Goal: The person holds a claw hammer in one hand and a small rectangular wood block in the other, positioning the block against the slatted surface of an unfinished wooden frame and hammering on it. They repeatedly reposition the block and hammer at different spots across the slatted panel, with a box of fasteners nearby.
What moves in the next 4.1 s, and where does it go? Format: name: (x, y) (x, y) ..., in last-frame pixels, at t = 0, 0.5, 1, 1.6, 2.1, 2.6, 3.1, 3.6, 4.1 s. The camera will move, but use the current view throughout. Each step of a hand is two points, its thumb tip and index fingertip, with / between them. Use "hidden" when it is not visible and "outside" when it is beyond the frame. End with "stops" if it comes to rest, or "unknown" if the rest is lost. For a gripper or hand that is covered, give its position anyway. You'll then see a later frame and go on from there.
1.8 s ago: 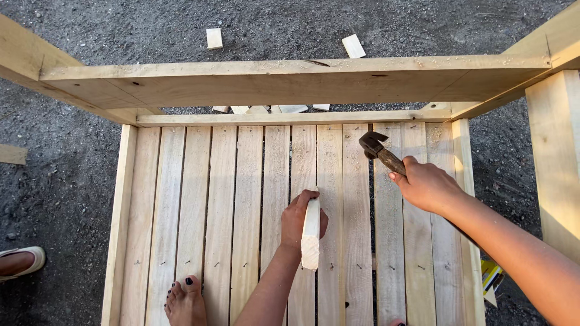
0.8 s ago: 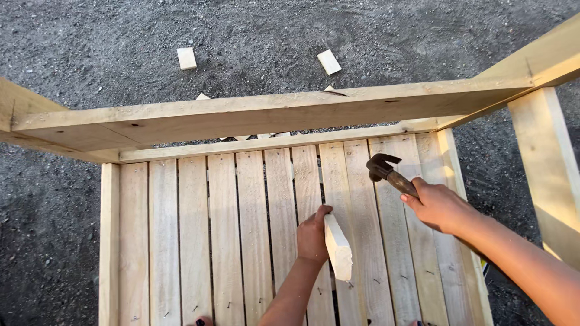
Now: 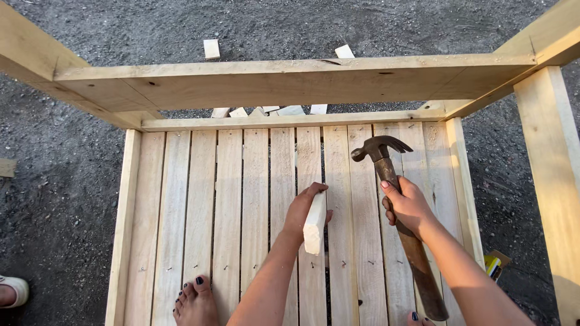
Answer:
claw hammer with wooden handle: (399, 208) (397, 193) (399, 185) (408, 182) (412, 186) (412, 186) (412, 186) (408, 186) (437, 185)
long pale wood block: (315, 220) (288, 206) (276, 163) (253, 186) stops
left hand: (328, 216)/(327, 190) (308, 190)/(300, 170) (265, 191)/(242, 184) (303, 186)/(300, 163) (321, 172)/(316, 152) (329, 167)/(322, 147) (327, 168)/(321, 150) (324, 167)/(324, 148) (325, 167)/(325, 152)
right hand: (382, 183)/(387, 193) (382, 170)/(385, 177) (383, 175)/(396, 162) (396, 178)/(412, 156) (342, 163)/(346, 147) (333, 135)/(336, 133) (330, 134)/(333, 134) (397, 189)/(414, 183) (426, 182)/(422, 180)

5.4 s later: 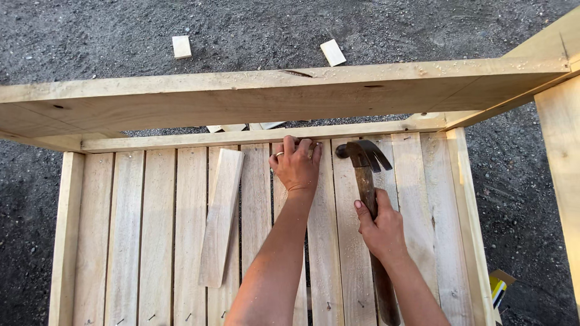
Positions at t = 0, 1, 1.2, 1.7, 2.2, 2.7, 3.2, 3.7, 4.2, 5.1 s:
claw hammer with wooden handle: (371, 213) (371, 213) (371, 212) (373, 213) (371, 212) (371, 212) (368, 201) (373, 192) (356, 196) (354, 193)
left hand: (320, 145)/(311, 143) (322, 157)/(306, 147) (317, 163)/(302, 145) (316, 163)/(309, 142) (316, 161)/(316, 143) (315, 162)/(297, 143) (314, 164)/(286, 148) (308, 168)/(289, 147) (309, 169)/(288, 147) (282, 169)/(273, 154)
right hand: (357, 201)/(367, 196) (358, 202)/(369, 196) (357, 201)/(367, 195) (358, 198)/(365, 199) (356, 198)/(366, 199) (357, 198)/(364, 200) (353, 206)/(364, 197) (357, 193)/(372, 178) (344, 196)/(356, 192) (342, 186)/(356, 184)

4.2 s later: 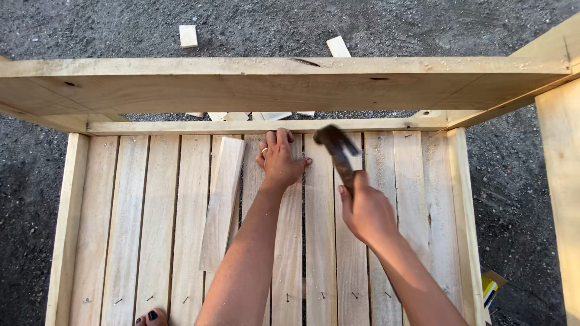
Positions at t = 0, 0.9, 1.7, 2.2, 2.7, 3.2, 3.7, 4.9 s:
claw hammer with wooden handle: (355, 190) (354, 188) (413, 216) (407, 219) (400, 211) (400, 212) (402, 207) (442, 214)
left hand: (310, 163)/(291, 140) (283, 161)/(275, 146) (333, 176)/(333, 156) (327, 174)/(331, 156) (325, 176)/(333, 158) (326, 177)/(333, 159) (334, 175)/(334, 160) (334, 176)/(337, 162)
right hand: (343, 190)/(356, 187) (343, 180)/(356, 179) (395, 198)/(400, 207) (391, 196)/(395, 203) (385, 193)/(391, 196) (387, 193)/(391, 198) (382, 194)/(394, 199) (432, 194)/(435, 201)

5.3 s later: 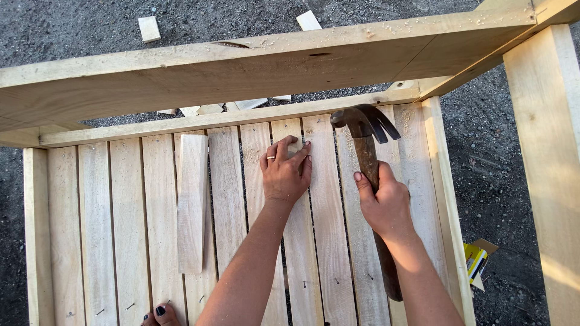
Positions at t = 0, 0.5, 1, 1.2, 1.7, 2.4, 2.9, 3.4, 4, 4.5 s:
claw hammer with wooden handle: (373, 184) (371, 185) (358, 181) (373, 173) (387, 175) (361, 180) (391, 178) (412, 193) (426, 211) (422, 187)
left hand: (308, 160)/(310, 147) (309, 159)/(310, 148) (309, 158)/(311, 147) (310, 159)/(312, 150) (310, 159)/(312, 148) (293, 163)/(290, 147) (304, 166)/(307, 150) (364, 181)/(371, 162) (362, 186)/(364, 165) (354, 189)/(359, 179)
right hand: (358, 173)/(367, 171) (357, 175)/(367, 170) (344, 174)/(359, 172) (356, 167)/(370, 164) (363, 173)/(380, 170) (342, 156)/(356, 160) (373, 164)/(383, 171) (405, 165)/(406, 173) (415, 188)/(421, 199) (411, 173)/(426, 179)

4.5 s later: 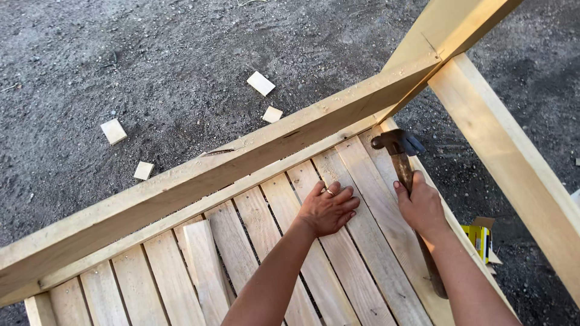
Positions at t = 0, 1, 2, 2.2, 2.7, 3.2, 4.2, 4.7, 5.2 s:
claw hammer with wooden handle: (410, 192) (402, 187) (402, 192) (423, 201) (544, 207) (518, 109) (407, 209) (420, 189) (432, 188)
long pale wood block: (208, 274) (208, 272) (342, 163) (358, 169) (401, 158) (410, 168) (363, 194) (345, 202) (346, 201)
left hand: (352, 214)/(353, 203) (224, 249)/(178, 254) (365, 171)/(350, 148) (374, 176)/(360, 154) (421, 163)/(403, 145) (428, 173)/(415, 155) (373, 196)/(357, 172) (365, 197)/(348, 177) (364, 198)/(350, 176)
right hand: (396, 183)/(410, 184) (387, 179)/(401, 177) (384, 179)/(394, 182) (401, 180)/(409, 187) (517, 217)/(517, 204) (509, 193)/(513, 184) (395, 196)/(401, 194) (407, 180)/(413, 175) (417, 182)/(426, 184)

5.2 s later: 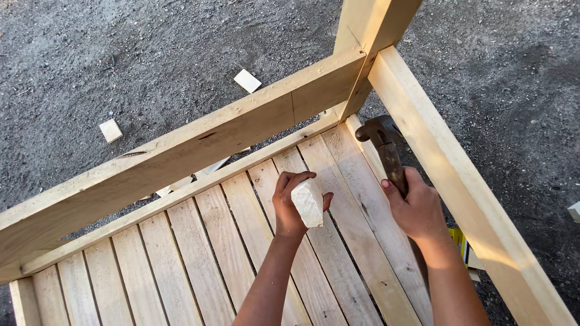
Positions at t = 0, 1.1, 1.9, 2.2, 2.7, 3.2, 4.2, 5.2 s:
claw hammer with wooden handle: (401, 188) (418, 222) (509, 217) (498, 205) (497, 212) (451, 221) (478, 224) (360, 194)
long pale wood block: (307, 201) (336, 168) (373, 161) stops
left hand: (329, 198)/(313, 176) (358, 166)/(343, 137) (375, 168)/(361, 141) (386, 174)/(364, 146) (363, 180)/(347, 153) (342, 190)/(333, 162) (329, 201)/(325, 173) (291, 197)/(287, 182)
right hand: (384, 181)/(397, 184) (399, 211)/(409, 219) (487, 216)/(488, 214) (481, 215)/(489, 219) (472, 221)/(474, 225) (435, 239)/(435, 233) (453, 246)/(455, 240) (342, 188)/(356, 185)

